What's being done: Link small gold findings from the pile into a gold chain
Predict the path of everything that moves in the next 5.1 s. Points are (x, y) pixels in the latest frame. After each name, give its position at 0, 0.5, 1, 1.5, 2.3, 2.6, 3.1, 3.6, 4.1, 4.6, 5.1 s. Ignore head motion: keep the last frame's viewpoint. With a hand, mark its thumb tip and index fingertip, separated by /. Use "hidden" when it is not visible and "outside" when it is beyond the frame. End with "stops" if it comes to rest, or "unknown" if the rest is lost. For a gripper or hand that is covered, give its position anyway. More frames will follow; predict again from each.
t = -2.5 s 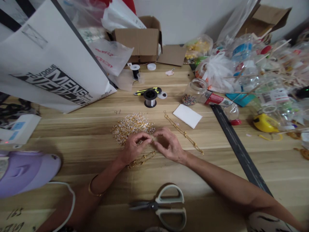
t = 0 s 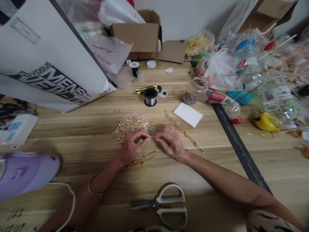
small gold chain link piece: (154, 138) (157, 133) (157, 133) (157, 133) (155, 137) (154, 139) stops
right hand: (157, 139)/(156, 141) (160, 134)/(159, 136) (159, 134)/(159, 136) (159, 134)/(158, 136) (158, 137)/(157, 139) (157, 140)/(155, 142) (157, 142)/(157, 143) stops

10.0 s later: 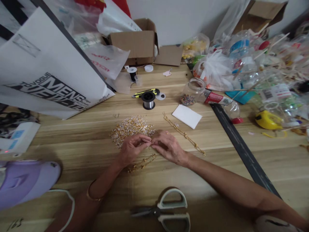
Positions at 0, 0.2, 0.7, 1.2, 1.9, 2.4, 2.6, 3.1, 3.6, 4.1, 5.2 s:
left hand: (151, 145)/(151, 141) (151, 145)/(151, 140) (150, 144)/(150, 139) (150, 144)/(151, 141) (150, 143)/(150, 146) (151, 145)/(150, 147) (151, 145)/(150, 147) (150, 142)/(150, 145) (150, 142)/(149, 141) (149, 141)/(149, 141) (164, 195)/(157, 201)
right hand: (153, 147)/(152, 145) (154, 146)/(152, 147) (153, 150)/(156, 145) (154, 145)/(151, 145) (156, 141)/(156, 143) stops

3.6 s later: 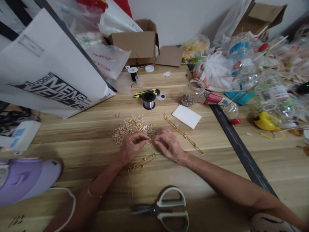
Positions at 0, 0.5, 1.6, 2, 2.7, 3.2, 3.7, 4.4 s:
left hand: (150, 141)/(150, 141) (149, 140)/(149, 141) (163, 193)/(156, 199) (163, 197)/(157, 201) (156, 153)/(155, 155) (151, 142)/(150, 141) stops

